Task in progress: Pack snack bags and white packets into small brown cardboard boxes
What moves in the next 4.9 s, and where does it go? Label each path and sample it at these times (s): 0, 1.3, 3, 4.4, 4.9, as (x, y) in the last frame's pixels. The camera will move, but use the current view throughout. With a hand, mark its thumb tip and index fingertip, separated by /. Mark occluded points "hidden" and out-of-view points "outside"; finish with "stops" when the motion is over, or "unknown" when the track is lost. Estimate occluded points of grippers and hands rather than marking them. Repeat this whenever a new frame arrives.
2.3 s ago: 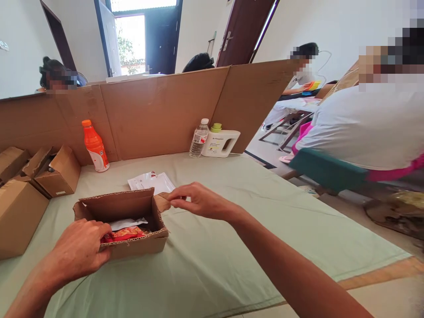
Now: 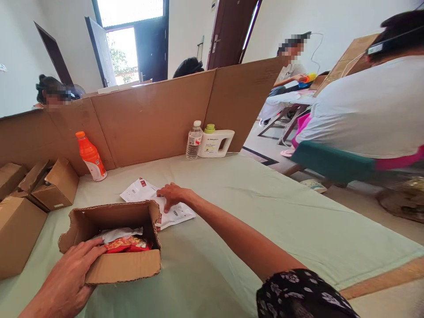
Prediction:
small brown cardboard box: (114, 241) (121, 249) (116, 249) hidden (118, 248)
white packet: (174, 212) (105, 236) (117, 232) stops
white packet with dark lettering: (137, 192) (137, 192) hidden (189, 214) (203, 222)
left hand: (86, 274)/(108, 248) (90, 291)/(108, 266) (87, 286)/(111, 256) unknown
right hand: (166, 212)/(157, 198) (116, 234)/(114, 231) unknown

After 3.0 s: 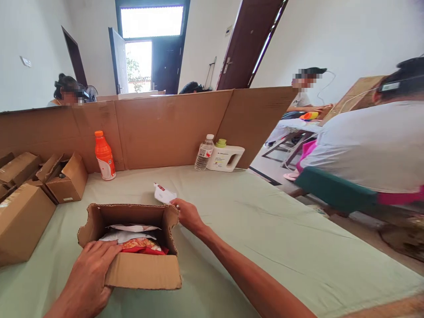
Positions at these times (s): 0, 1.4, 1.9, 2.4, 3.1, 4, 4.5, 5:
white packet with dark lettering: hidden (201, 221) (218, 229) (179, 230) (127, 232) (120, 232) (119, 231) (125, 238)

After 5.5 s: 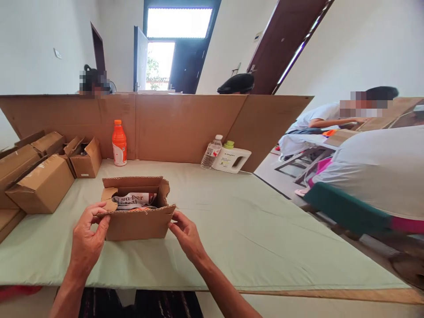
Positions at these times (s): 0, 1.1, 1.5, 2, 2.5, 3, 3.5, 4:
small brown cardboard box: (136, 210) (137, 213) (135, 215) (138, 211) (139, 205) (147, 205) (145, 213) (134, 206)
left hand: (107, 214)/(107, 213) (107, 223)/(105, 213) (103, 228)/(105, 219) (108, 224)/(108, 217) (114, 208)/(103, 197) (117, 206)/(122, 190) (126, 226)/(124, 201) (129, 228)/(120, 204)
right hand: (168, 222)/(162, 213) (173, 231)/(163, 219) (185, 198)/(174, 189) (169, 196)/(159, 195) (177, 197)/(163, 188) (172, 202)/(161, 194) (168, 205)/(160, 197) unknown

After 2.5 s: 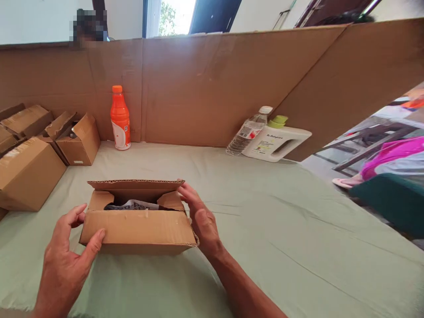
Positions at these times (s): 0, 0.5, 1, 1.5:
small brown cardboard box: (138, 219) (149, 221) (146, 231) (131, 218)
left hand: (99, 228)/(85, 206) (105, 221)/(111, 196) (117, 252)/(115, 212) (122, 249)/(111, 214)
right hand: (198, 211)/(174, 190) (190, 222)/(171, 202) (182, 223)/(169, 204) unknown

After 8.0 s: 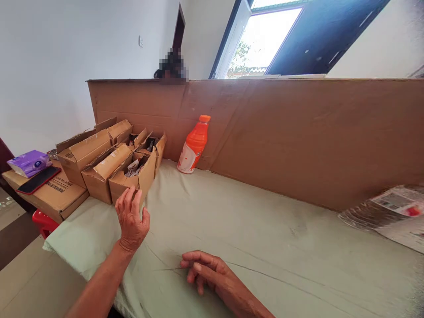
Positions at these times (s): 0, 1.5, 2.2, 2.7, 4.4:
white packet with dark lettering: (133, 166) (133, 172) (136, 176) (136, 175) (236, 169)
bunch of red snack bag and white packets: (140, 169) (140, 169) hidden hidden (241, 179)
left hand: (141, 207)/(141, 191) (137, 202)/(111, 186) (138, 204)/(113, 186) (138, 202)/(113, 186) (140, 196)/(115, 179)
right hand: (190, 262)/(179, 260) (143, 172)/(134, 170) (139, 177)/(133, 174) (140, 174)/(138, 174) (260, 181)/(250, 185)

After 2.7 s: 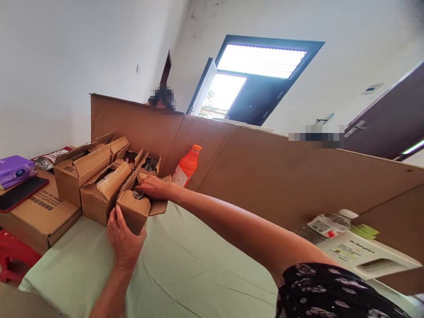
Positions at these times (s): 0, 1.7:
small brown cardboard box: (139, 201) (136, 190)
white packet with dark lettering: (138, 193) (230, 196)
right hand: (142, 193)/(139, 192) (250, 209)/(240, 211)

